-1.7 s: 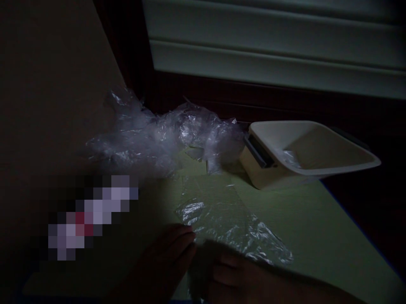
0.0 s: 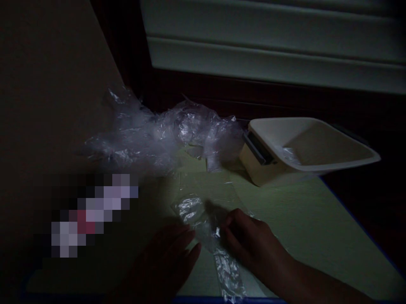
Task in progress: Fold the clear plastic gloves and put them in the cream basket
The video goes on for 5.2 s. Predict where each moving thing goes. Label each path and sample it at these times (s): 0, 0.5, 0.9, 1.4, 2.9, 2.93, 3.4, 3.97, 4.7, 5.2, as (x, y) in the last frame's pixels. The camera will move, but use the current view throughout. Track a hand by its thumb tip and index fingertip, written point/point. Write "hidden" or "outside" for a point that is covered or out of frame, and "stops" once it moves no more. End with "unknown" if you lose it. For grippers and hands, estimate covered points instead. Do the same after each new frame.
clear plastic glove: (212, 223) (213, 221) (213, 220) (215, 217) (214, 219) (214, 219) (213, 220) (210, 217) (212, 224) (222, 222)
left hand: (185, 262)/(200, 247) (187, 252)/(204, 244) (188, 251)/(201, 241) (196, 261)/(210, 248) (200, 259)/(209, 253) (200, 260)/(209, 253) (197, 263)/(210, 255) (195, 262)/(208, 254) (203, 263)/(211, 257) (212, 258)/(226, 252)
right hand: (227, 227)/(226, 231) (217, 237)/(212, 240) (227, 230)/(214, 220) (226, 272)/(223, 275) (228, 242)/(230, 251) (227, 237)/(229, 245) (223, 224)/(214, 205) (211, 238)/(207, 234) (230, 233)/(223, 236) (253, 263)/(243, 267)

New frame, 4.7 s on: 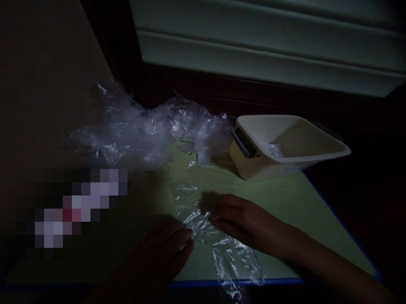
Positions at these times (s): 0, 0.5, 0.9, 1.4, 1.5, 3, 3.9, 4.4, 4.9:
clear plastic glove: (199, 215) (209, 213) (209, 212) (208, 213) (208, 213) (210, 210) stops
left hand: (188, 250)/(197, 245) (198, 246)/(211, 240) (202, 244)/(211, 239) (198, 245)/(211, 241) (198, 245)/(211, 241) (207, 251)/(212, 245) (211, 257)/(216, 247) stops
right hand: (215, 223)/(209, 225) (236, 249)/(226, 253) (229, 254)/(223, 253) (221, 252)/(222, 256) (222, 250)/(222, 256) (227, 222)/(221, 219) (225, 222)/(212, 219) (237, 250)/(226, 245) (228, 240)/(225, 245)

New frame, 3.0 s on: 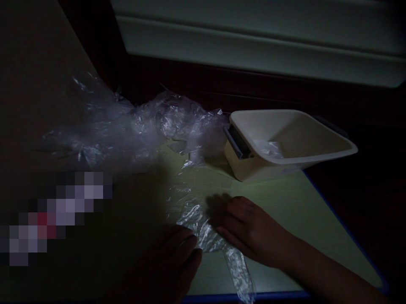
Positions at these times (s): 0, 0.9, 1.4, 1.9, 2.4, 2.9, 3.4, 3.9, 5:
left hand: (195, 262)/(202, 255) (197, 272)/(205, 258) (198, 272)/(201, 260) (198, 272)/(202, 260) (203, 277)/(201, 263) (202, 274)/(202, 262) (202, 278)/(203, 261) (202, 278)/(201, 261) (198, 268)/(199, 255)
right hand: (217, 231)/(212, 226) (215, 231)/(202, 227) (227, 262)/(215, 257) (217, 251)/(214, 256) (223, 244)/(209, 246) (219, 258)/(212, 260) (210, 241)/(212, 241) (211, 239)/(209, 242) (210, 247)/(205, 243)

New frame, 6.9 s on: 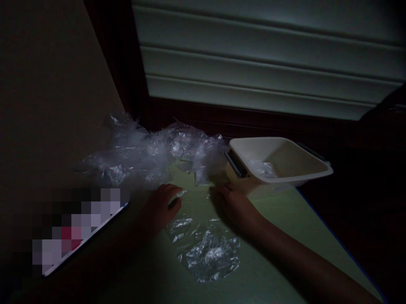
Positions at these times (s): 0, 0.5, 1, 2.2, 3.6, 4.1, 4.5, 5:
clear plastic glove: (203, 236) (201, 233) (203, 237) (204, 235) (204, 230) (200, 229) (201, 232) (198, 229)
left hand: (178, 198)/(183, 193) (178, 199)/(177, 202) (177, 203)/(177, 206) (166, 210)/(176, 210) (168, 216)/(175, 213) (167, 214)/(171, 215) (168, 212)/(174, 212) (173, 210)/(173, 208)
right hand: (219, 196)/(215, 199) (220, 193)/(219, 191) (222, 204)/(222, 208) (225, 208)/(215, 205) (231, 214)/(217, 206) (218, 202)/(213, 201) (215, 201)/(215, 203) (216, 198)/(221, 203)

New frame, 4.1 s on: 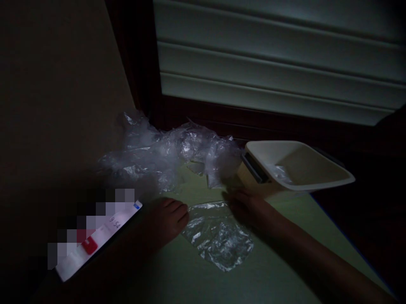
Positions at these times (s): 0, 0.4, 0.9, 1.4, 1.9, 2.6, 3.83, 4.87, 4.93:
left hand: (181, 216)/(185, 217) (183, 215)/(188, 215) (190, 214)/(187, 211) (188, 211)/(185, 216) (188, 213)/(183, 216) (183, 212)/(184, 211) (177, 215)/(184, 222) unknown
right hand: (233, 206)/(228, 205) (229, 205)/(230, 206) (234, 202)/(238, 207) (231, 216)/(228, 202) (231, 216)/(227, 205) (233, 217)/(227, 207) (241, 221)/(223, 213) unknown

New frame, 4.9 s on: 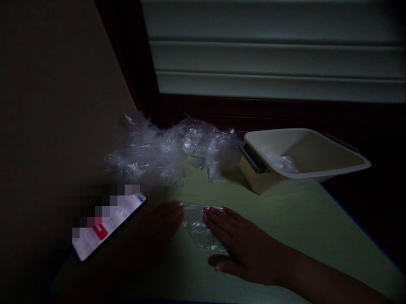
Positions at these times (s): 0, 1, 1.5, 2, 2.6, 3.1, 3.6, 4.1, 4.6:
clear plastic glove: hidden (208, 223) (209, 222) (209, 217) (211, 218) (211, 221) (209, 224) (202, 224) (196, 223)

